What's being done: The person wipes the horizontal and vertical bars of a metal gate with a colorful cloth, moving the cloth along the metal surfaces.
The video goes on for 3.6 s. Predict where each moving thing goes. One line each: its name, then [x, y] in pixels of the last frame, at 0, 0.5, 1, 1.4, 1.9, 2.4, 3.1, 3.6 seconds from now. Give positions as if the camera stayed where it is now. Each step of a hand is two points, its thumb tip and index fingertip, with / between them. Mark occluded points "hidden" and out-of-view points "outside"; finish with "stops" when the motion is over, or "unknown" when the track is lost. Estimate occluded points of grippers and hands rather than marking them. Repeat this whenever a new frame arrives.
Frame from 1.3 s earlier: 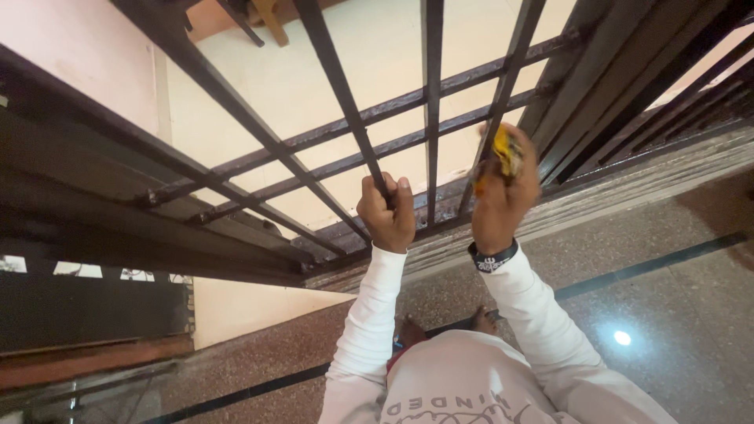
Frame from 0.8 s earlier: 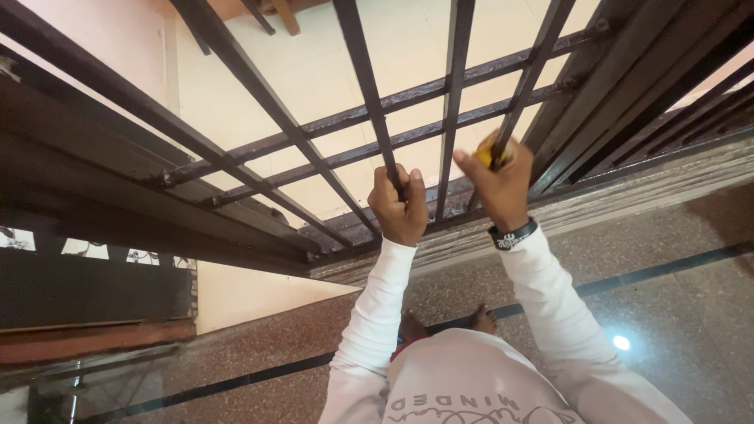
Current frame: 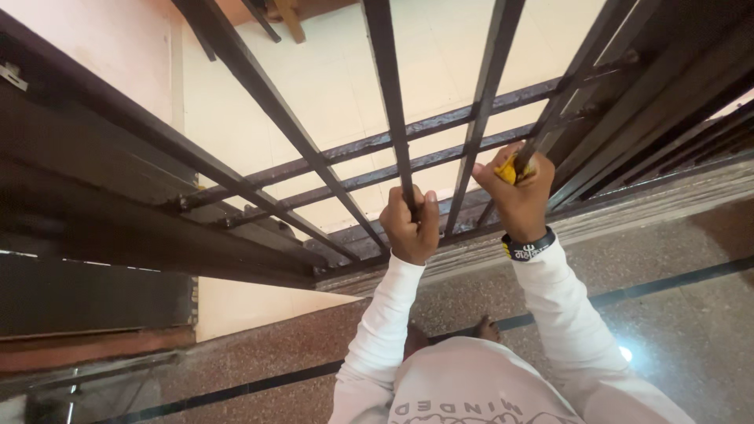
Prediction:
yellow patterned cloth: [510, 172] [498, 168] [480, 211] [512, 171] [505, 227] [444, 222] [453, 213] [456, 190]
left hand: [430, 193]/[419, 205] [428, 189]/[417, 199] [430, 194]/[418, 203] [428, 209]/[417, 217] [428, 209]/[417, 217] [420, 223]/[424, 210] [416, 236]/[428, 213] [405, 234]/[422, 211]
right hand: [476, 167]/[495, 175] [473, 175]/[485, 172] [461, 211]/[476, 214] [481, 170]/[498, 172] [509, 228]/[511, 210] [429, 225]/[441, 218] [447, 218]/[449, 210] [450, 211]/[454, 189]

